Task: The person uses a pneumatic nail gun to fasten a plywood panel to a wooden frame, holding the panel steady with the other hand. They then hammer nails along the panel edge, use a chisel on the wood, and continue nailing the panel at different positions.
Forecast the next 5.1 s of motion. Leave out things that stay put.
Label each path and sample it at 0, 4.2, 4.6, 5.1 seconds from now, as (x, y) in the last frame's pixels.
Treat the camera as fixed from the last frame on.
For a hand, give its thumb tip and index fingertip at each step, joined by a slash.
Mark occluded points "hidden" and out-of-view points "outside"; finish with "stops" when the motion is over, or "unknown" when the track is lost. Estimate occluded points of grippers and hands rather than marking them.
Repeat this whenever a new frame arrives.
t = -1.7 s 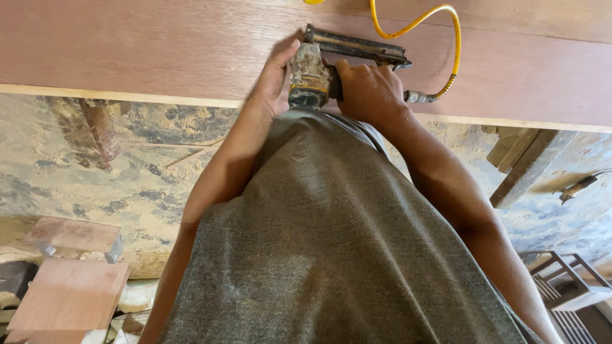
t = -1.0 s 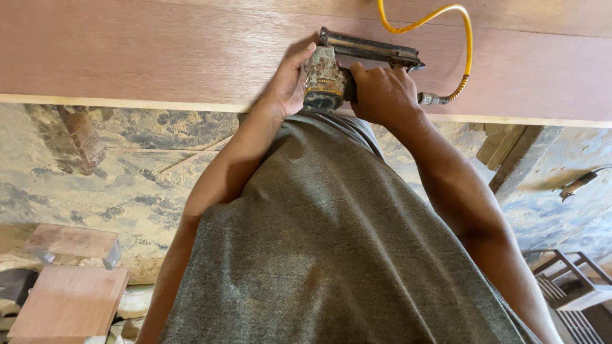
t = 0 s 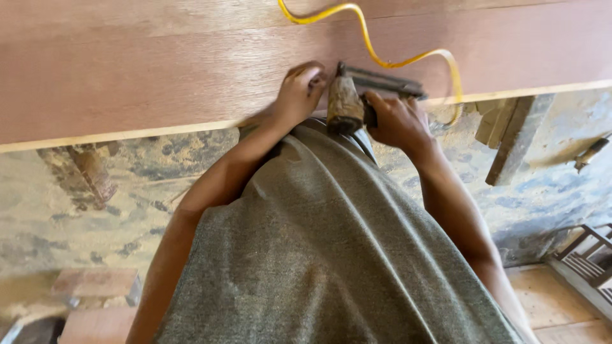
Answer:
pneumatic nail gun: (359, 96) outside outside outside
yellow coiled air hose: (387, 65) outside outside outside
left hand: (322, 81)/(322, 71) outside outside outside
right hand: (368, 116)/(365, 99) outside outside outside

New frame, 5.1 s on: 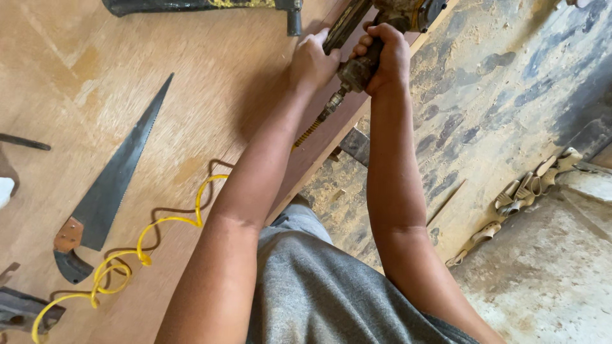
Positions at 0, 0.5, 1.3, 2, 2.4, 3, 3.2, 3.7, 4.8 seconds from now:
pneumatic nail gun: (385, 24) (364, 51) (328, 96) (297, 131) (281, 149) (262, 175) (256, 184) (242, 202) (234, 214)
yellow coiled air hose: (145, 234) (132, 247) (118, 260) (116, 268) (116, 271) (106, 294) (104, 293) (77, 293) (80, 301)
left hand: (339, 45)/(329, 19) (320, 74)/(310, 49) (289, 119)/(284, 99) (264, 152)/(254, 127) (253, 168)/(246, 148) (237, 194)/(235, 180) (231, 203)/(226, 184) (220, 220)/(216, 206) (210, 240)/(204, 224)
right hand: (371, 12)/(365, 12) (349, 51)/(345, 49) (312, 101)/(307, 97) (280, 139)/(275, 133) (266, 158)/(264, 152) (245, 189)/(241, 181) (239, 197)/(237, 190) (228, 216)/(225, 208) (227, 230)/(222, 218)

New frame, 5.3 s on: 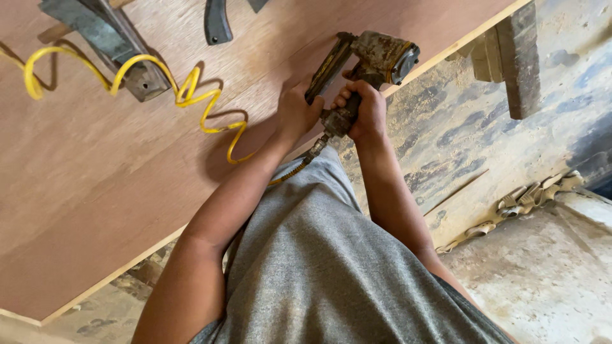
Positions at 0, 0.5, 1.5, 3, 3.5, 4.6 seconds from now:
pneumatic nail gun: (361, 69) (342, 84) (304, 108) (325, 88) (312, 114) (287, 115)
yellow coiled air hose: (188, 91) (187, 96) (188, 103) (188, 105) (190, 109) (193, 126)
left hand: (318, 98)/(317, 79) (298, 109)/(300, 91) (266, 138)/(263, 117) (285, 116)/(279, 91) (277, 142)/(276, 126) (258, 147)/(254, 127)
right hand: (352, 80)/(345, 71) (332, 96)/(327, 87) (293, 125)/(289, 114) (313, 101)/(309, 92) (303, 129)/(298, 118) (278, 132)/(272, 121)

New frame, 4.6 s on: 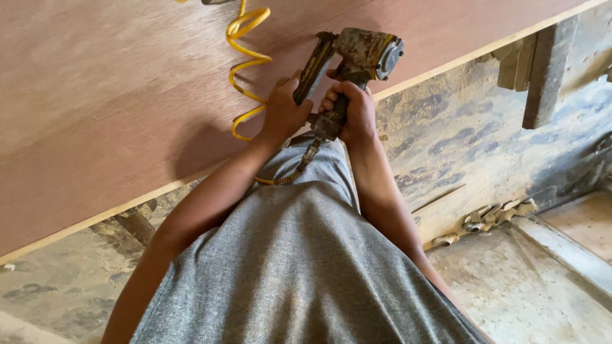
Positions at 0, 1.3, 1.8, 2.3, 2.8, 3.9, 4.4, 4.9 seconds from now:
pneumatic nail gun: (348, 69) (338, 85) (458, 129) (428, 77) (402, 67) outside outside outside
yellow coiled air hose: (244, 57) (242, 71) (166, 134) (210, 153) (245, 172) (269, 42) outside outside
left hand: (305, 99)/(305, 76) (293, 115)/(289, 96) (255, 100)/(233, 77) (283, 121)/(266, 120) (278, 109)/(265, 109) (333, 85)/(325, 61) (376, 67)/(365, 48) (351, 101)/(342, 100)
right hand: (338, 84)/(331, 72) (324, 104)/(319, 94) (450, 142)/(444, 131) (432, 105)/(427, 102) (418, 106)/(417, 107) outside outside unknown

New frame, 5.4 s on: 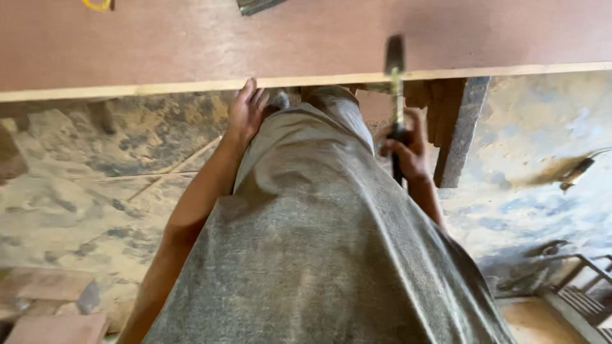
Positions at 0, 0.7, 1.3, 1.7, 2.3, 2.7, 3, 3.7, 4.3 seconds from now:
claw hammer with black and yellow handle: (396, 96) (343, 95) (340, 97) (337, 95) (359, 95) (357, 95) (355, 94) (369, 94) (365, 92)
left hand: (250, 79)/(249, 73) (266, 56)/(257, 59) (269, 60)/(245, 64) (267, 55)/(252, 56) (300, 51)/(285, 57) (298, 52)/(283, 57) (302, 52)/(276, 58) unknown
right hand: (390, 142)/(404, 115) (345, 115)/(346, 123) (344, 111)/(344, 120) (339, 106)/(347, 113) (362, 109)/(367, 119) (357, 108)/(361, 118) (358, 106)/(362, 119) (370, 110)/(368, 119) (367, 108)/(371, 116)

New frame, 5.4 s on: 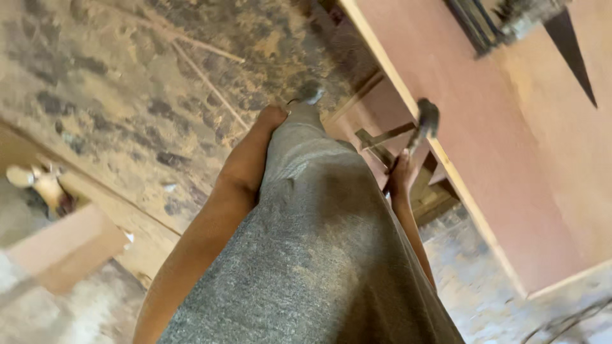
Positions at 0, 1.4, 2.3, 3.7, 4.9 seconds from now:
claw hammer with black and yellow handle: (414, 141) outside outside outside outside
left hand: (296, 110)/(288, 110) (140, 22)/(146, 34) outside outside outside
right hand: (405, 144)/(394, 158) outside outside outside outside

